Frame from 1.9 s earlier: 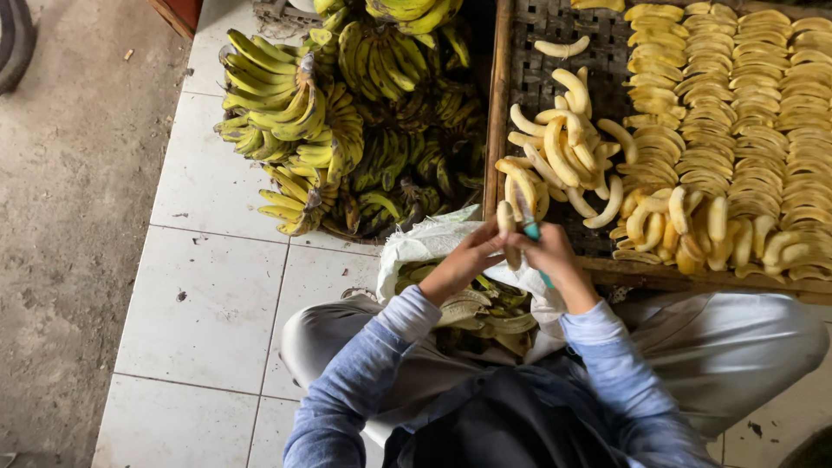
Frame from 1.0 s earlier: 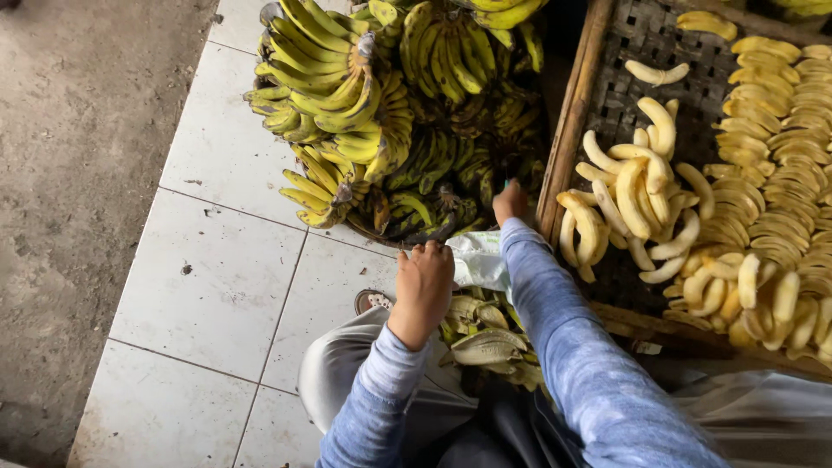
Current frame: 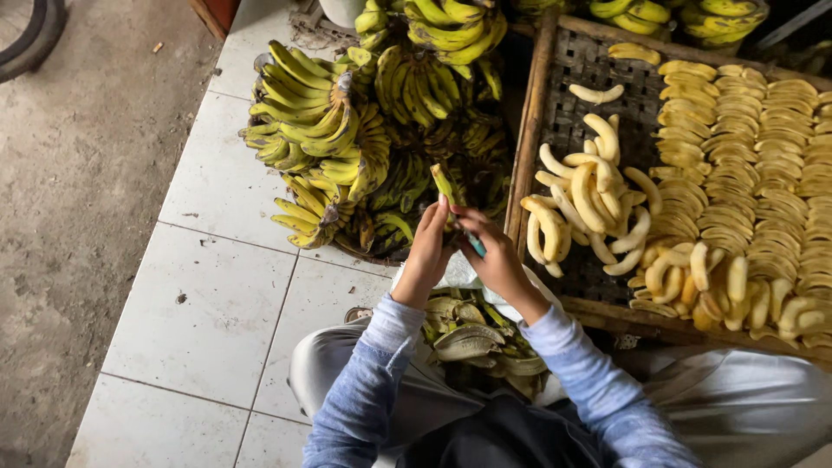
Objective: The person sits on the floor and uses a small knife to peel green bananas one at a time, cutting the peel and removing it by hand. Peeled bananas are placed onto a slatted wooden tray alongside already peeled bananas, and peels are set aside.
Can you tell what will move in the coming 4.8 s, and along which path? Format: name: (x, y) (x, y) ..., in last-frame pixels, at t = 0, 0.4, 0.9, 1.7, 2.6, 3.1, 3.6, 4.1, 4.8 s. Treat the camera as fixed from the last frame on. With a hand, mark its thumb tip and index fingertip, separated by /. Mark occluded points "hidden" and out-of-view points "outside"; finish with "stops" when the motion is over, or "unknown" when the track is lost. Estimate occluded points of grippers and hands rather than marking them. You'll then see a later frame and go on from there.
small knife with teal handle: (473, 241) (527, 240) (494, 268) (498, 269) (503, 268) (504, 267) hidden hidden (543, 277)
small green banana: (443, 187) (479, 225) (443, 243) (453, 221) (470, 244) (404, 265) (430, 240) (449, 236) (498, 254)
white plastic sack of peels: (478, 325) (478, 325) (478, 325) (478, 325) (490, 330) (478, 322) (502, 318) (499, 314) (491, 315)
left hand: (443, 205)/(453, 200) (487, 240)/(482, 213) (453, 232)/(472, 239) (465, 232)/(476, 202) (459, 279)/(454, 246) (411, 290)/(395, 262) (439, 267)/(420, 244) (457, 263)/(436, 232) (502, 263)/(503, 253)
right hand: (458, 240)/(457, 213) (525, 249)/(537, 216) (491, 277)/(503, 245) (504, 277)/(501, 253) (495, 352)/(504, 319) (498, 269)/(508, 264) (506, 347)/(500, 344) (459, 251)/(461, 241) (520, 272)/(524, 270)

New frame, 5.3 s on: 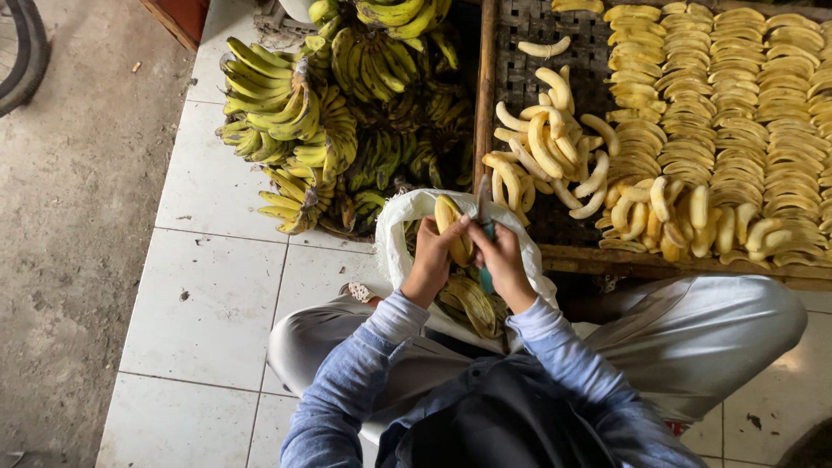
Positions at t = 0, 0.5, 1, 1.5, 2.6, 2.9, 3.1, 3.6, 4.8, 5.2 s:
small knife with teal handle: (486, 229) (481, 248) (503, 232) (463, 234) (501, 145) (325, 206) (324, 190) (324, 196) (320, 193) (275, 220)
small green banana: (451, 229) (407, 199) (449, 220) (432, 210) (584, 188) stops
white plastic sack of peels: (463, 273) (463, 273) (463, 273) (463, 273) (459, 265) (446, 268) (451, 250) (452, 252) (452, 253) (436, 266)
bunch of yellow-green bananas: (293, 200) (293, 200) (293, 200) (293, 200) (293, 200) (293, 200) (291, 195) (291, 196) (292, 195) (287, 230)
left hand: (459, 214)/(457, 209) (417, 203)/(407, 190) (448, 221)/(452, 202) (434, 206)/(431, 193) (446, 243)/(443, 214) (478, 242)/(472, 215) (494, 250)/(488, 223) (506, 256)/(502, 229) (506, 253)/(506, 228) (501, 246)/(500, 221)
right hand: (473, 226)/(476, 236) (459, 261)/(462, 242) (477, 228)/(477, 223) (442, 256)/(448, 226) (488, 149)/(494, 143) (330, 207)/(328, 206) (304, 198)/(305, 198) (302, 199)/(296, 191) (300, 201)/(299, 201) (279, 224)/(278, 218)

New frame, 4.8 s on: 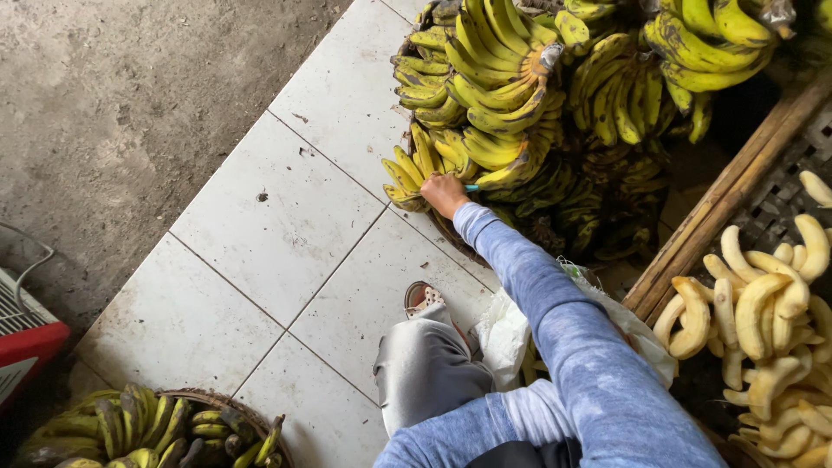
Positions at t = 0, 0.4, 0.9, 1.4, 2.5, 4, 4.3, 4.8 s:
small knife with teal handle: (455, 186) (403, 196) (489, 233) outside outside outside stops
white plastic sack of peels: (566, 344) (538, 345) (576, 375) (578, 373) (567, 364) stops
bunch of yellow-green bananas: (424, 169) (405, 210) (453, 248) (757, 436) outside outside outside outside
heap of peeled bananas: (761, 307) (761, 307) (761, 307) (761, 307) (754, 287) (726, 284) (725, 282) (717, 277)
left hand: (621, 379)/(636, 353) (617, 365)/(632, 340) (635, 372)/(664, 351) (627, 393)/(632, 377) (700, 314)/(660, 274) (672, 309)/(638, 272) (653, 340)/(678, 279) (654, 299)/(660, 241)
right hand: (431, 182)/(429, 180) (405, 203)/(406, 195) (490, 248)/(478, 225) (821, 467)/(822, 423) outside outside outside outside

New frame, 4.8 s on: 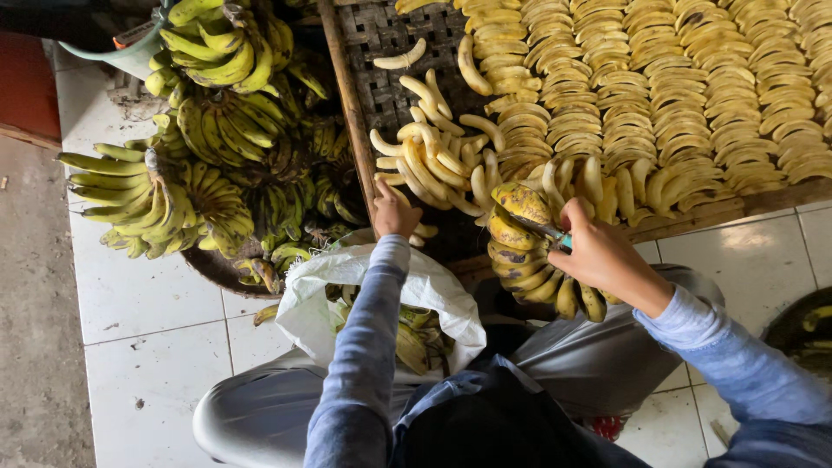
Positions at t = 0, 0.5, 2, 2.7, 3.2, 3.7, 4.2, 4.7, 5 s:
small knife with teal handle: (558, 237) (535, 232) (535, 237) (552, 253) (510, 264) (504, 254) (534, 246) (534, 254) (531, 255)
bunch of yellow-green bananas: (538, 250) (511, 254) (456, 231) (454, 222) (451, 236) stops
yellow-green banana: hidden hidden hidden (464, 247) (370, 250) (357, 276) (364, 259) (374, 263) (378, 265)
heap of peeled bananas: (433, 159) (433, 159) (427, 142) stops
left hand: (419, 208)/(379, 174) (420, 205)/(383, 181) (463, 276)/(454, 249) (485, 256)/(481, 234) (355, 244)/(344, 223) (343, 249)/(360, 245) (390, 274)/(384, 260) (401, 278)/(393, 266) (404, 280)/(396, 268)
right hand: (552, 251)/(568, 220) (518, 246)/(546, 222) (514, 232)/(524, 230) (541, 242)/(542, 239) (491, 259)/(493, 257) (489, 253)/(496, 246) (514, 238)/(518, 224) (512, 237)/(530, 238) (511, 236)/(527, 236)

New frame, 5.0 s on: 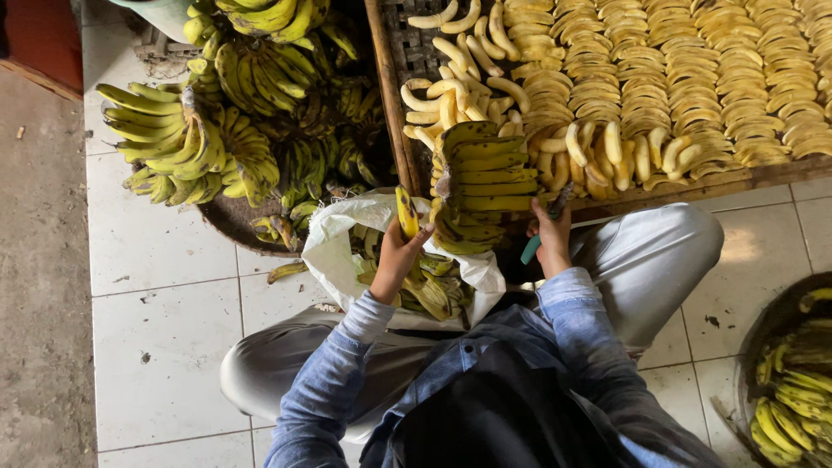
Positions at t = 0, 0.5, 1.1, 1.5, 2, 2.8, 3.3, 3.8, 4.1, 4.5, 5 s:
small knife with teal handle: (551, 217) (554, 220) (496, 200) (510, 220) (441, 220) (427, 231) (444, 263) (386, 204) (386, 205) (374, 216) (407, 184)
yellow-green banana: (407, 213) (409, 210) (392, 209) (411, 216) (411, 221) (403, 239) (244, 276) (355, 222) (349, 226) (343, 232) (344, 242)
left hand: (432, 227)/(423, 218) (429, 223)/(421, 218) (406, 207)/(408, 221) (427, 233)/(412, 228) (422, 230)/(402, 213) (409, 246)/(394, 224) (194, 297)/(201, 259) (330, 218)/(339, 199) (340, 231)/(338, 208) (351, 229)/(332, 219) (317, 204)/(331, 193)
right hand: (533, 198)/(548, 199) (547, 196)/(556, 193) (490, 208)/(496, 183) (503, 225)/(506, 212) (438, 225)/(434, 191) (429, 240)/(424, 214) (427, 261)/(422, 249) (360, 210)/(361, 196) (358, 204)/(357, 203) (356, 205)/(356, 223) (385, 185)/(383, 192)

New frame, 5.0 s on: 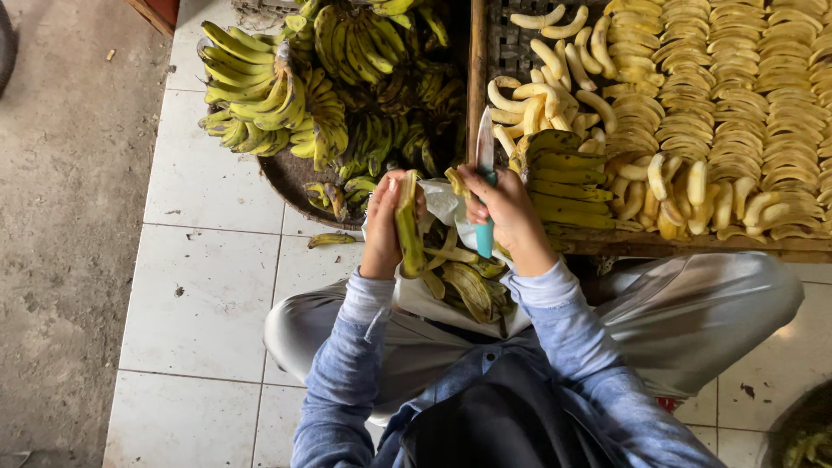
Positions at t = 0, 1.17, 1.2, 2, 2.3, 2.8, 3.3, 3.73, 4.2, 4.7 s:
small knife with teal handle: (485, 179) (456, 202) (458, 205) (455, 237) (464, 233) (513, 192) (455, 217) (459, 207) (484, 200) (497, 189)
yellow-green banana: (408, 224) (395, 184) (391, 185) (403, 202) (409, 195) (432, 212) (419, 188) (415, 188) (435, 189) (456, 193)
left hand: (392, 180)/(407, 172) (393, 181)/(404, 168) (383, 179)/(396, 165) (376, 186)/(397, 172) (382, 176)/(403, 169) (424, 183)/(442, 188) (395, 177)/(424, 172) (438, 193)/(421, 155) (438, 198)/(432, 164) (466, 211)/(454, 182)
right hand: (464, 176)/(459, 183) (435, 197)/(437, 194) (436, 199)/(437, 196) (432, 240)/(440, 215) (446, 226)/(446, 218) (521, 201)/(514, 179) (426, 230)/(445, 216) (444, 198)/(445, 192) (464, 193)/(462, 206) (459, 179)/(466, 165)

